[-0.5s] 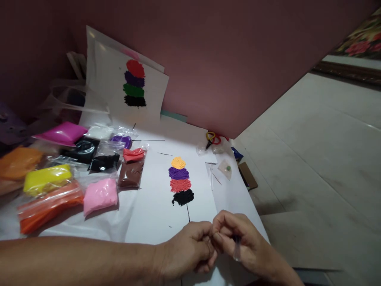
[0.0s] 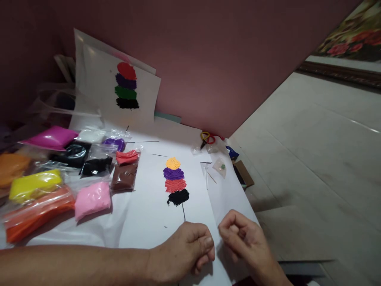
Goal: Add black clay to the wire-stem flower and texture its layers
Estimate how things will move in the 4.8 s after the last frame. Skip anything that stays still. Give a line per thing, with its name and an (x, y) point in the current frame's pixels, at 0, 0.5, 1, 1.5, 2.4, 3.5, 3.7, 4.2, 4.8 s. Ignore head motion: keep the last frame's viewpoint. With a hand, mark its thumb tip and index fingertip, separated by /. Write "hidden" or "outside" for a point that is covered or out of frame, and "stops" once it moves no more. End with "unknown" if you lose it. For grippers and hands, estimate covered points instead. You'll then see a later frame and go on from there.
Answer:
clear plastic fork: (227, 209) (224, 179) (202, 191) (200, 191) (219, 183) stops
left hand: (223, 235)/(210, 256) (214, 253)/(213, 253) (223, 238)/(211, 258) (222, 233)/(214, 255) (202, 235)/(216, 223) (216, 235)/(224, 236) (218, 239)/(224, 234) (211, 233)/(223, 234) (219, 223)/(223, 242)
right hand: (220, 224)/(222, 235) (223, 173)/(204, 185) (192, 190)/(187, 188) (190, 189)/(187, 189) (207, 178)/(205, 177) stops

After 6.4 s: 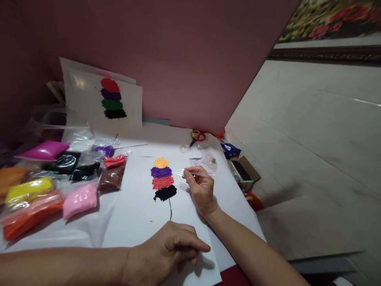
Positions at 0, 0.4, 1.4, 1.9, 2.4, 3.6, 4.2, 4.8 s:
clear plastic fork: (192, 173) (191, 174) (193, 174) (192, 174) (194, 196) (152, 181) (145, 195) (145, 199)
left hand: (208, 250)/(213, 256) (202, 257)/(208, 270) (159, 192)/(163, 198) (158, 188)/(162, 193) (168, 195)/(182, 188) (155, 190)/(152, 198) (153, 191)/(141, 200) (153, 195)/(147, 204)
right hand: (185, 171)/(183, 172) (185, 170)/(183, 172) (185, 170)/(184, 172) (186, 169)/(184, 172) (178, 190)/(176, 194) (182, 174)/(180, 178) stops

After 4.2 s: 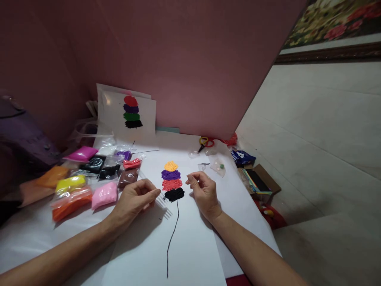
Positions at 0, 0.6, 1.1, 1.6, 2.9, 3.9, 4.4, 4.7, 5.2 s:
left hand: (163, 190)/(153, 198) (163, 195)/(158, 202) (164, 195)/(160, 203) (164, 193)/(159, 203) (163, 195)/(157, 207) (165, 194)/(160, 203) (161, 197)/(156, 206) (161, 198)/(155, 207) (159, 194)/(153, 204)

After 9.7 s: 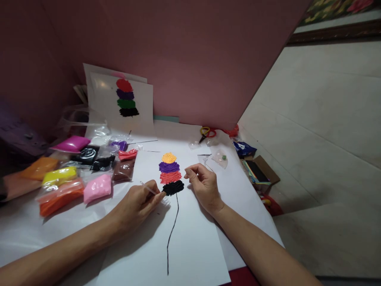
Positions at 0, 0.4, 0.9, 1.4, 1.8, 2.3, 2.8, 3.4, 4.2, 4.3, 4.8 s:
clear plastic fork: (152, 191) (149, 191) (154, 193) (157, 198) (155, 198) (157, 200) (155, 200) (156, 203) (151, 199) (153, 200) (154, 206)
left hand: (161, 192)/(154, 202) (159, 188)/(155, 199) (161, 190)/(159, 200) (159, 195)/(161, 202) (159, 194)/(159, 204) (160, 196)/(161, 204) (160, 194)/(160, 203) (159, 197)/(160, 206) (157, 193)/(157, 202) (158, 195)/(159, 204) (151, 200)/(154, 211)

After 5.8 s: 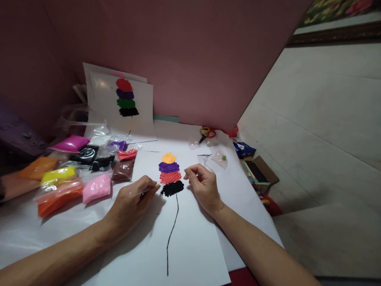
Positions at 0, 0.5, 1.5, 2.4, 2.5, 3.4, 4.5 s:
clear plastic fork: (145, 191) (148, 189) (151, 188) (148, 187) (149, 187) (153, 188) (153, 189)

